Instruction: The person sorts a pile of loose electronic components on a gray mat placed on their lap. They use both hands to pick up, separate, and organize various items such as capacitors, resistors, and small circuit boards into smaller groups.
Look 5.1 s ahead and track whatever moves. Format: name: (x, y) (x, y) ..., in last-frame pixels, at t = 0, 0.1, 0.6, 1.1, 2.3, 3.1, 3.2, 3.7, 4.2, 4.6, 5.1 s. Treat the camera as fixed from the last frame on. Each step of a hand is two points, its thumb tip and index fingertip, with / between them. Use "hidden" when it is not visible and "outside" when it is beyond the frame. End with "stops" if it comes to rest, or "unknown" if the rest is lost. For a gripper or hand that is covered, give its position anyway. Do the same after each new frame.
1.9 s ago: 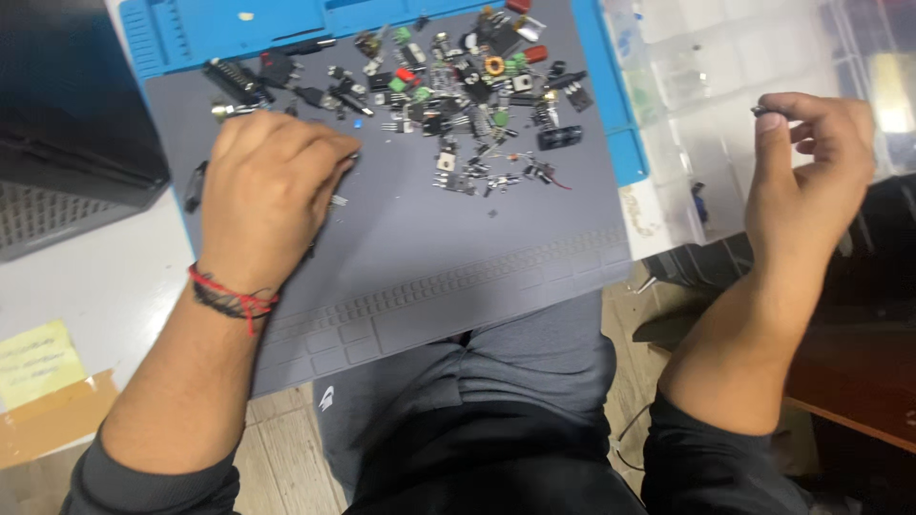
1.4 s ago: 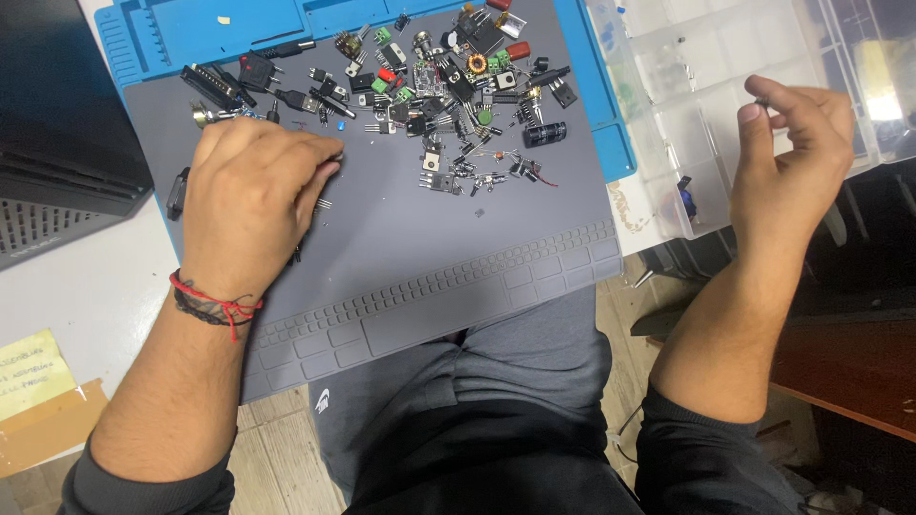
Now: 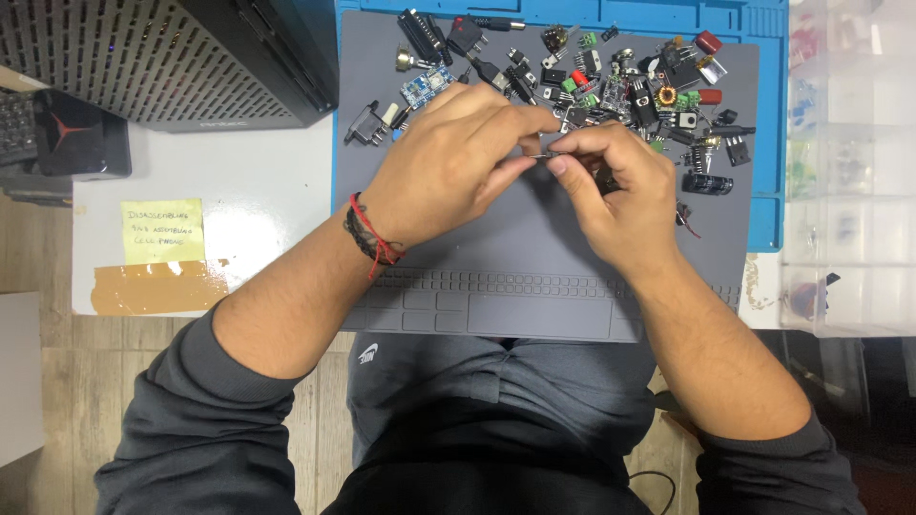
small black transistor: (545, 156) (545, 156) (534, 166) (570, 143) hidden hidden hidden hidden hidden hidden hidden
black three-legged power transistor: hidden hidden hidden hidden (559, 121) (551, 130) (550, 131) (555, 141) (526, 161) (511, 164) (511, 164)
metal-tab power transistor: hidden hidden hidden hidden hidden hidden hidden (530, 176) (521, 180) (511, 178) (511, 178)
left hand: (528, 160)/(542, 127) (531, 160)/(544, 124) (524, 174)/(540, 106) (472, 186)/(474, 169) (466, 166)/(457, 167) (447, 152)/(452, 179) (450, 155)/(453, 179) (522, 170)/(522, 157) (538, 180)/(490, 127) (458, 130)/(426, 120) (426, 167)/(419, 173)
right hand: (554, 156)/(557, 150) (555, 156)/(558, 151) (551, 159)/(552, 156) (582, 147)/(588, 142) (594, 123)/(598, 100) (566, 131)/(558, 120) (567, 134)/(558, 123) (559, 154)/(563, 130) (537, 166)/(531, 155) (511, 187)/(513, 170) (527, 171)/(533, 154)

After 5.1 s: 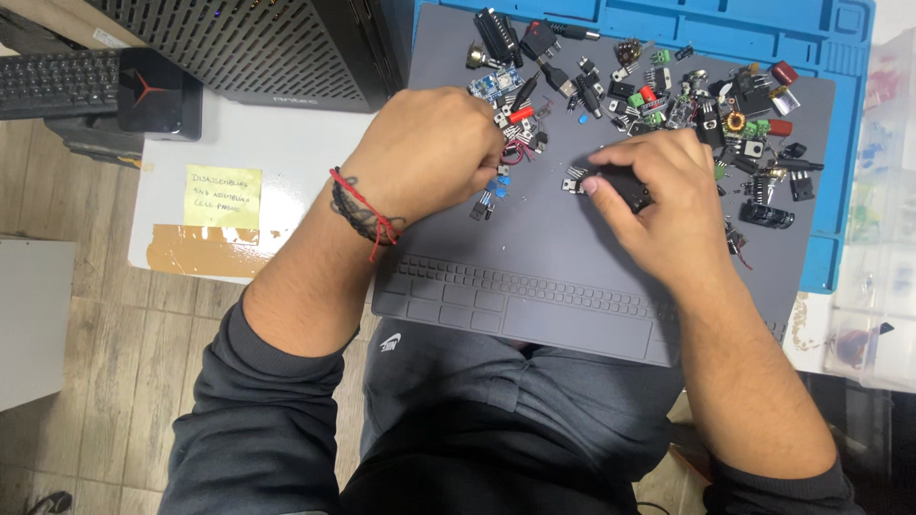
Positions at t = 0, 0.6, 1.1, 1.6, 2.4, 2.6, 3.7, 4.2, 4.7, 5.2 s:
metal-tab power transistor: hidden hidden hidden hidden hidden hidden (535, 146) (531, 136) (584, 125) (555, 217)
left hand: (481, 166)/(474, 171) (554, 181)/(541, 175) (548, 170)/(537, 161) (476, 224)/(452, 198) (544, 203)/(541, 190) (555, 203)/(549, 189) (490, 142)/(489, 145) (512, 154)/(496, 131) (526, 141)/(508, 139) (512, 129)/(511, 136)
right hand: (585, 181)/(594, 165) (596, 178)/(603, 160) (594, 182)/(597, 164) (599, 175)/(599, 169) (609, 165)/(610, 158) (609, 164)/(610, 156) (549, 172)/(559, 135) (541, 141)/(543, 133) (595, 130)/(590, 125) (563, 219)/(575, 221)

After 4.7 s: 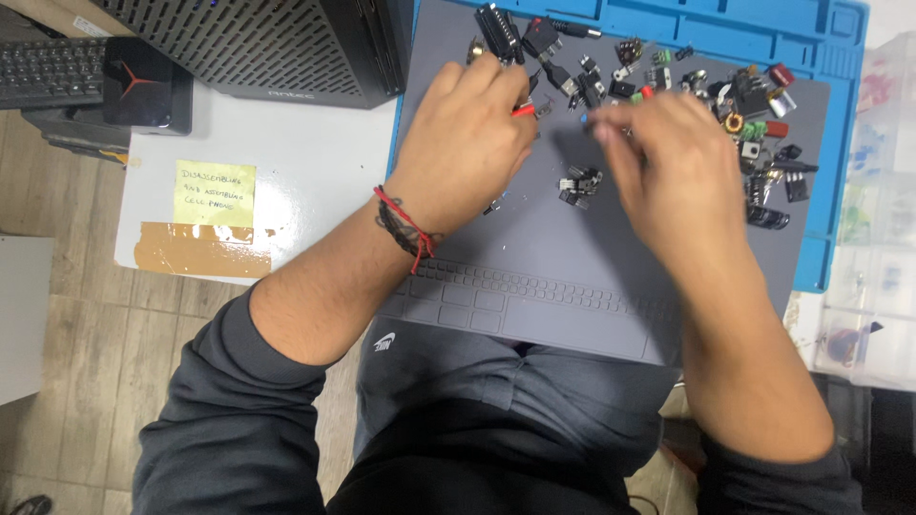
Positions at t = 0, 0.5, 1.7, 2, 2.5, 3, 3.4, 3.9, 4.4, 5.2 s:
metal-tab power transistor: (590, 124) (558, 217) (581, 212) stops
left hand: (529, 140)/(511, 138) (516, 128)/(515, 134) (568, 167)/(573, 155) (515, 135)/(499, 113) (499, 135)/(495, 135) (516, 108)/(502, 114) (496, 116)/(505, 135) (501, 113)/(508, 131) (492, 116)/(505, 136) (589, 200)/(564, 194)
right hand: (601, 130)/(595, 125) (567, 219)/(579, 221) (668, 177)/(682, 154) (656, 185)/(666, 160) (646, 184)/(652, 164) (648, 184)/(652, 164) (648, 187)/(652, 166) (648, 186)/(653, 165) (648, 187)/(654, 166) (661, 182)/(656, 163)

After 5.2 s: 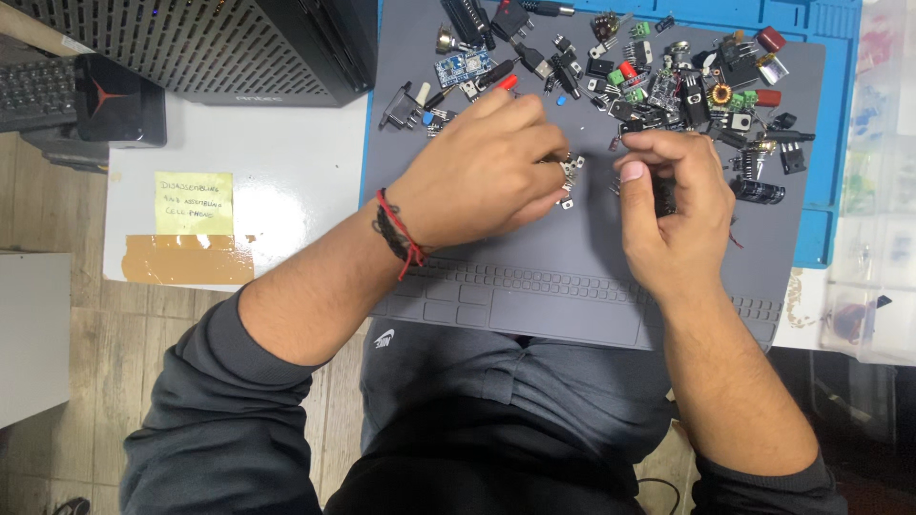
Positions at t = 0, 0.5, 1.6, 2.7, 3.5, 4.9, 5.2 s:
left hand: (564, 187)/(538, 182) (468, 106)/(456, 110) (448, 118)/(451, 125) (442, 86)/(449, 106) (476, 76)/(475, 91) (474, 94)/(462, 103) (468, 79)/(460, 95)
right hand: (636, 163)/(631, 143) (617, 169)/(617, 151) (594, 173)/(591, 168) (601, 172)/(595, 165) (623, 169)/(610, 155) (617, 166)/(612, 162) (616, 167)/(613, 163)

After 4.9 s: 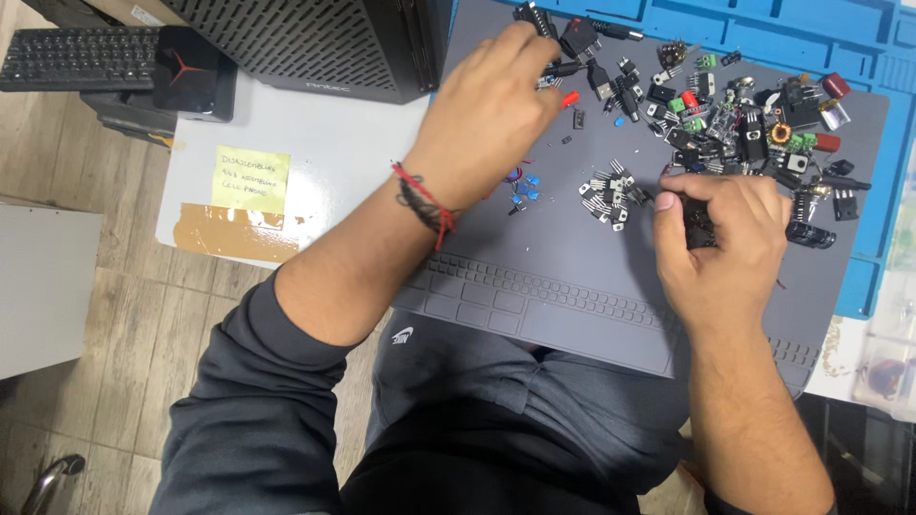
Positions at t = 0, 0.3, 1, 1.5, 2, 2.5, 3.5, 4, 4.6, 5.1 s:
left hand: (534, 107)/(522, 115) (530, 92)/(520, 106) (643, 187)/(645, 185) (481, 130)/(490, 136) (474, 135)/(480, 147) (554, 130)/(532, 126) (468, 131)/(479, 127) (469, 127)/(476, 139) (559, 157)/(561, 152) (597, 192)/(620, 191)
right hand: (670, 193)/(666, 189) (669, 194)/(666, 189) (644, 200)/(651, 194) (661, 191)/(667, 179) (661, 195)/(663, 186) (670, 193)/(668, 185) (683, 193)/(675, 179) (671, 197)/(667, 182) (676, 195)/(673, 181) (686, 193)/(677, 180)

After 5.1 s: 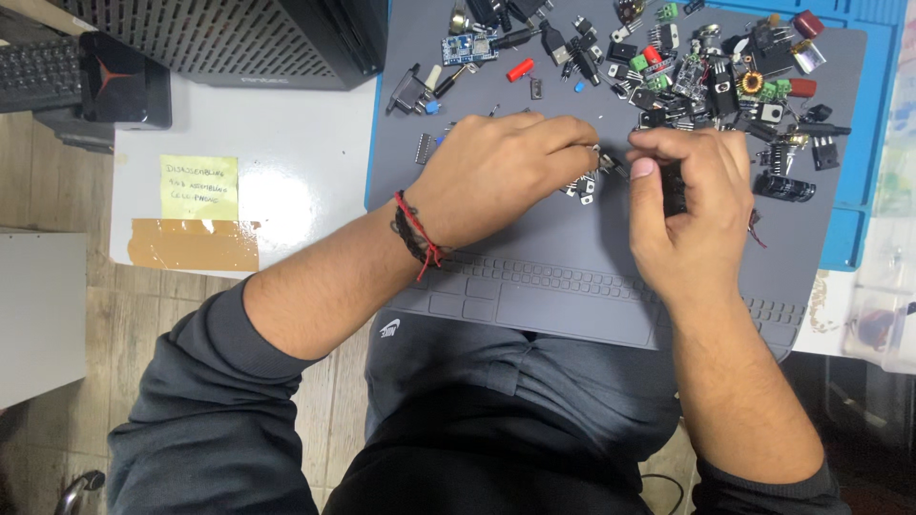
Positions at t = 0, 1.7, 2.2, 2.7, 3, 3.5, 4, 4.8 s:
black multi-pin transistor: (624, 89) (587, 49) (593, 49) (599, 55) (594, 66) (598, 63) (596, 68) (595, 73)
small blue circuit board: (467, 49) (467, 49) (467, 49) (467, 49) (467, 49) (467, 49) (482, 47) (504, 44)
left hand: (558, 164)/(581, 160) outside outside (471, 10)/outside (452, 54)/(462, 44) (397, 41)/(462, 19) (407, 53)/(451, 46) (431, 64)/(443, 69)
right hand: (648, 156)/(637, 143) (587, 63)/(585, 27) (605, 56)/(598, 46) (608, 61)/(604, 42) (600, 70)/(599, 54) (604, 71)/(603, 53) (605, 72)/(602, 55) (597, 83)/(603, 53)

